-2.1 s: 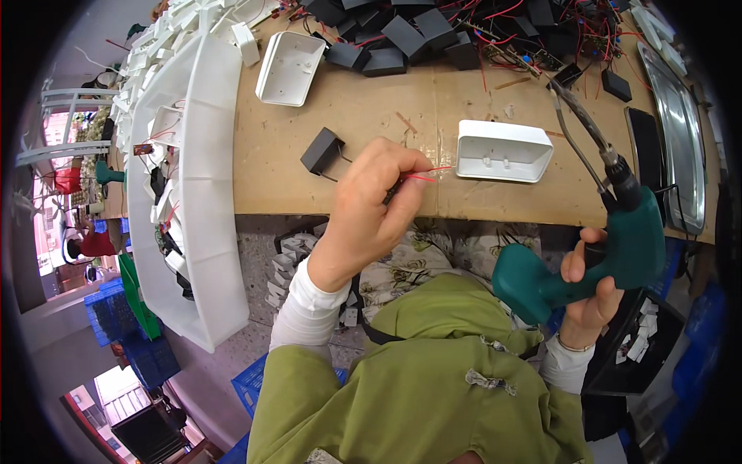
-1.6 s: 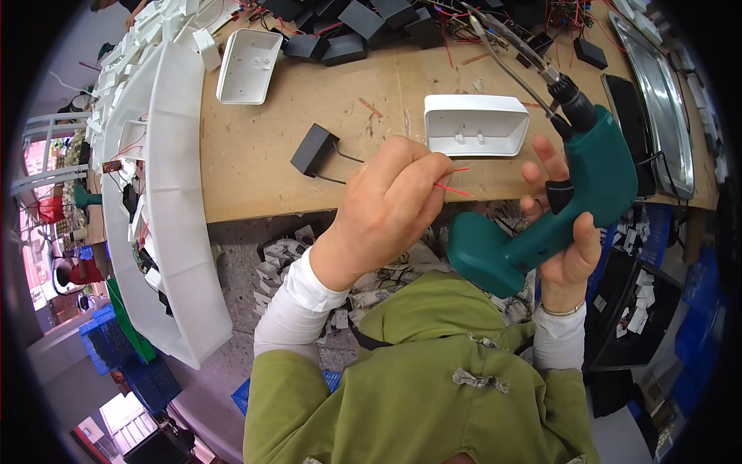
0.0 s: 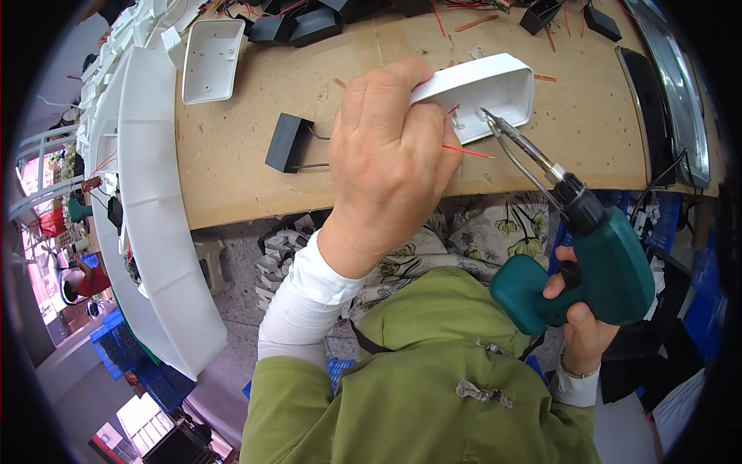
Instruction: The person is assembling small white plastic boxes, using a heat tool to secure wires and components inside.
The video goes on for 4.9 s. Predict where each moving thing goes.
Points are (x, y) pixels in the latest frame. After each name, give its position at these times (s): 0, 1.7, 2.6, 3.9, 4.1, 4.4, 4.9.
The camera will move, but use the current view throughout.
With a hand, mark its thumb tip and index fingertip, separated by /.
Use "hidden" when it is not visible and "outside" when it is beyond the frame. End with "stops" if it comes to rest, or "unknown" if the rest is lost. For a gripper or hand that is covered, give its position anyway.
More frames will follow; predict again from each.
green soldering gun: (603, 261) (603, 244) (604, 246) (621, 257) (652, 245) (659, 242) (637, 250)
right hand: (577, 310)/(585, 238) (573, 302)/(581, 241) (574, 310)/(586, 231) (593, 319)/(603, 235) (631, 311)/(625, 224) (638, 304)/(634, 212) (615, 314)/(618, 232)

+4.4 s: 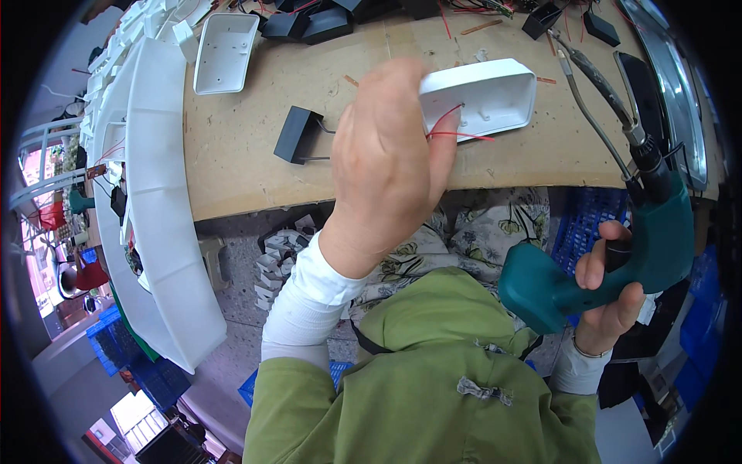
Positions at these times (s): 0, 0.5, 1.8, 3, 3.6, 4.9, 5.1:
green soldering gun: (656, 235) (635, 243) (608, 229) (658, 281) (654, 270) (642, 261) (627, 266)
white plastic box: (478, 100) (477, 98) (487, 100) (450, 92) (461, 95) (475, 96) (475, 97)
left hand: (442, 116)/(433, 74) (438, 99)/(426, 70) (441, 100)/(431, 86) (424, 102)/(414, 79) (434, 109)/(419, 55) (442, 138)/(460, 123) (434, 111)/(444, 99)
right hand: (638, 295)/(631, 208) (615, 304)/(616, 228) (579, 289)/(593, 225) (639, 331)/(642, 249) (634, 319)/(640, 245) (618, 319)/(624, 235) (602, 328)/(607, 241)

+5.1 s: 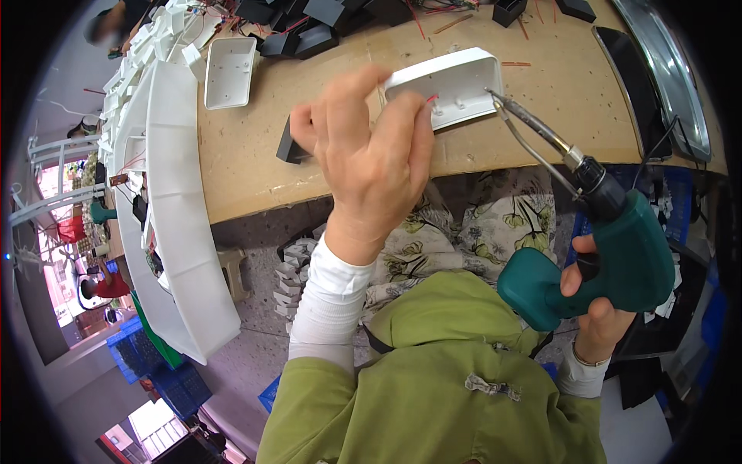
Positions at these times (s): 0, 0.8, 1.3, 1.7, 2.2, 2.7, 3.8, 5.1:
green soldering gun: (626, 244) (602, 219) (601, 210) (599, 203) (595, 186) (590, 178) (587, 180) hidden
white plastic box: (444, 90) (453, 81) (453, 75) (457, 74) (455, 77) (454, 77) (452, 76) (445, 83)
left hand: (409, 108)/(413, 96) (419, 81)/(417, 78) (415, 81)/(418, 77) (417, 80)/(420, 80) (416, 81)/(421, 80) (416, 82)/(421, 80) (415, 82)/(417, 79) (412, 86)/(396, 73)
right hand: (602, 311)/(604, 221) (574, 282)/(587, 201) (573, 272)/(588, 191) (571, 267)/(586, 185) (569, 248)/(579, 174) (564, 241)/(572, 170) (558, 248)/(568, 181) unknown

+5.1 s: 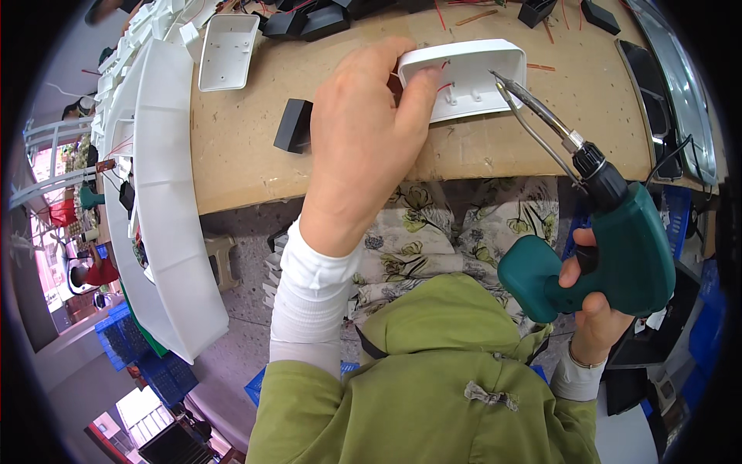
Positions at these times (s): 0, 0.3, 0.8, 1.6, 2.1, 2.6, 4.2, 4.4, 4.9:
green soldering gun: hidden (632, 241) (631, 198) (628, 179) (639, 199) (655, 225) (643, 213) (675, 246) (667, 244)
white plastic box: (464, 80) (465, 77) (473, 65) (475, 67) (473, 66) (467, 66) (477, 74) (475, 69) (470, 81)
left hand: (428, 80)/(411, 65) (438, 73)/(421, 61) (456, 54)/(436, 57) (453, 54)/(429, 49) (449, 52)/(424, 47) (442, 63)/(414, 49) (452, 70)/(424, 60) (447, 63)/(420, 54) (442, 73)/(422, 63)

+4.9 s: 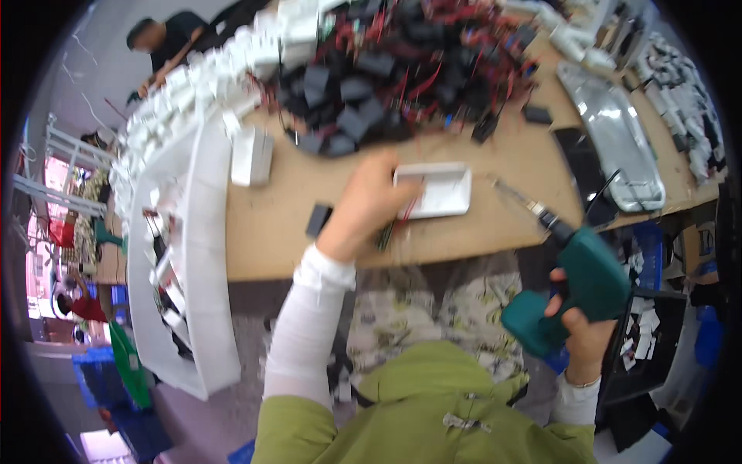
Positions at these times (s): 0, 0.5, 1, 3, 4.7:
white plastic box: (434, 190) (422, 187) (420, 184) (431, 179) hidden
left hand: (414, 187)/(402, 178) (408, 187)/(394, 179) (407, 183)/(393, 175) (412, 179)/(396, 170) (106, 208)/(93, 212)
right hand: (568, 313)/(579, 257) (563, 299)/(577, 252) (566, 295)/(580, 252) (561, 319)/(567, 259) (580, 287)/(580, 237)

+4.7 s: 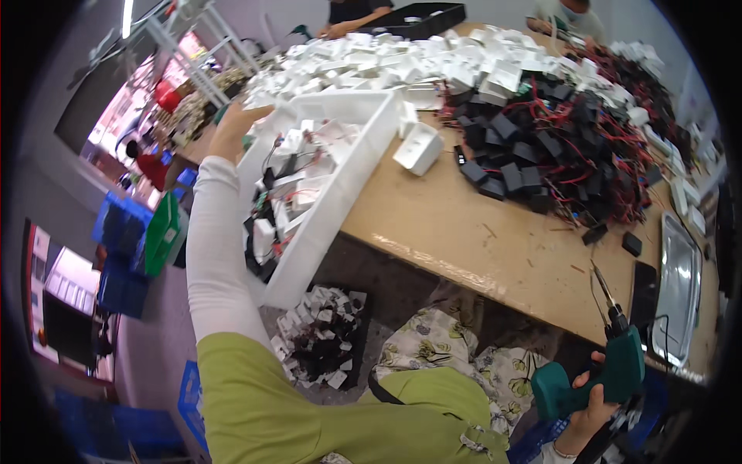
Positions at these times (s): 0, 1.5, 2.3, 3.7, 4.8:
green soldering gun: (618, 365) (615, 346) (580, 275) (586, 283) (626, 316)
white plastic box: (425, 152) (476, 189) (526, 254) (538, 271) (507, 194)
white plastic box: (414, 146) (457, 186) (505, 240) (473, 232) (473, 232)
left hand: (268, 101)/(247, 95) (463, 211)/(472, 196) (498, 283)/(508, 277) (521, 263)/(539, 248) (474, 203)/(483, 204)
right hand: (599, 384)/(616, 350) (603, 380)/(601, 335) (594, 294)/(569, 255) (597, 303)/(574, 267) (621, 348)/(616, 298)

